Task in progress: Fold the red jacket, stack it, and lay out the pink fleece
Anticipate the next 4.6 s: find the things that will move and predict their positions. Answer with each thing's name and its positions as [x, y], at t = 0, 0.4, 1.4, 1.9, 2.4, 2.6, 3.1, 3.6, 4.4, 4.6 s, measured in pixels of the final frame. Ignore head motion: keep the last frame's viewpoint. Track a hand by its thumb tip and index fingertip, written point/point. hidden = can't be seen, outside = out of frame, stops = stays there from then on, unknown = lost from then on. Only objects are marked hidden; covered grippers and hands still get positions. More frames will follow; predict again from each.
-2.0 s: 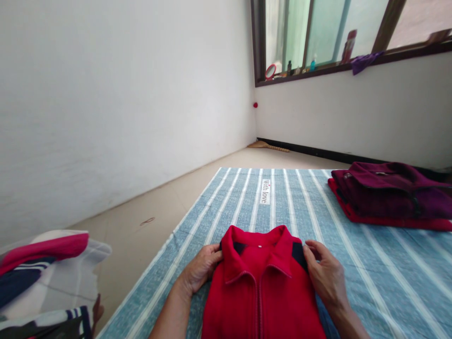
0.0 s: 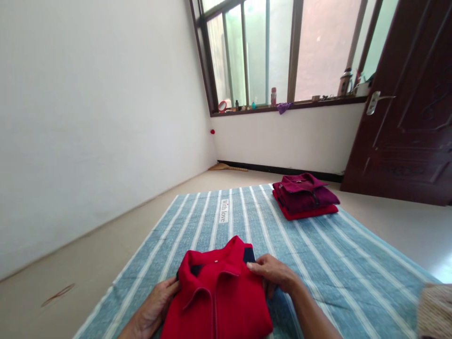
red zip jacket: [216, 297] [216, 307] [220, 315] [222, 299] [230, 300] [228, 300] [231, 300] [230, 298] [224, 291] [228, 290]
left hand: [192, 281]/[195, 281] [184, 296]/[189, 295] [190, 301]/[188, 299] [188, 292]/[193, 278] [193, 300]/[192, 273] [193, 296]/[195, 272] [195, 297]/[197, 266] [200, 284]/[194, 272] [188, 292]/[184, 269] unknown
right hand: [244, 265]/[252, 279] [245, 284]/[253, 286] [245, 277]/[256, 283] [247, 273]/[260, 283] [249, 271]/[261, 283] [249, 270]/[261, 284] [249, 270]/[260, 285] [249, 270]/[260, 285] [249, 269]/[255, 275] [248, 270]/[251, 272]

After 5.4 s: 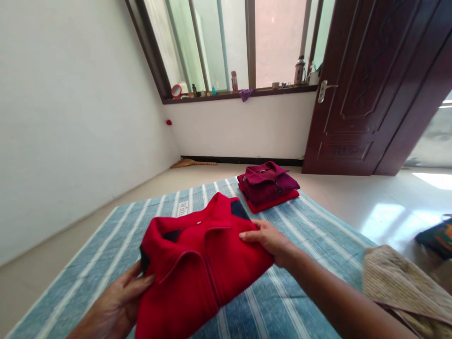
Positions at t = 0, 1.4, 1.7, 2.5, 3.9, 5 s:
red zip jacket: [205, 264] [267, 175] [266, 176] stops
left hand: [162, 281]/[158, 249] [251, 177]/[250, 178] [251, 180]/[250, 181] outside unknown
right hand: [239, 238]/[237, 231] [257, 169]/[259, 163] [258, 173]/[260, 170] [244, 200]/[243, 191] outside outside

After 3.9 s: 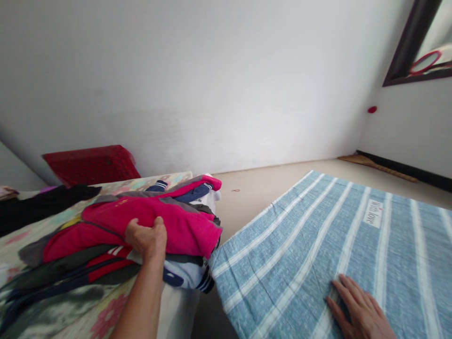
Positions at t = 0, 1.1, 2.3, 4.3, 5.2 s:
pink and gray fleece: [138, 222] hidden [394, 274] [411, 281] [375, 261]

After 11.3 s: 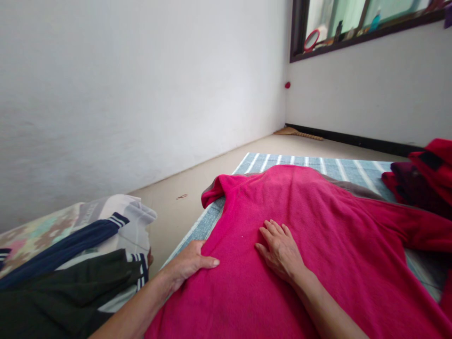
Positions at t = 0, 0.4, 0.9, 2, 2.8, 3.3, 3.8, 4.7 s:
pink and gray fleece: [297, 256] [296, 256] [296, 257] [294, 245] [294, 245] [294, 245] [294, 245] [285, 233]
left hand: [222, 264]/[228, 254] [211, 276]/[221, 262] [206, 276]/[206, 270] [243, 238]/[244, 241] [226, 220]/[227, 226] [174, 207]/[173, 213] [194, 214]/[196, 214] [237, 195]/[226, 181]

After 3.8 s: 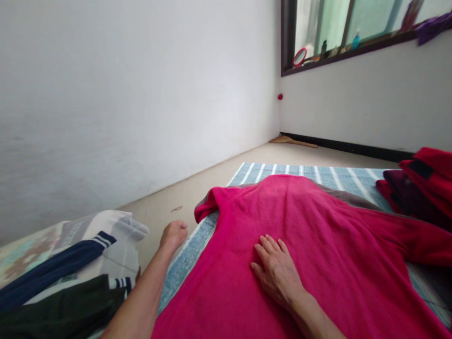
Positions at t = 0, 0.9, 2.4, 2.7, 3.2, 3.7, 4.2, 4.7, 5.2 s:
pink and gray fleece: [290, 264] [282, 252] [260, 231] [258, 229] [246, 231] [246, 232] [248, 229] stops
left hand: [187, 231]/[189, 231] [233, 209]/[221, 194] [221, 207]/[223, 208] [219, 208]/[222, 212] [208, 207]/[210, 215] [206, 219]/[206, 216] [205, 216]/[211, 218] [211, 214]/[212, 216] [198, 218]/[203, 218]
right hand: [255, 263]/[253, 248] [256, 263]/[253, 249] [236, 201]/[233, 203] [232, 198]/[235, 204] [219, 193]/[227, 200] [212, 204]/[218, 208] stops

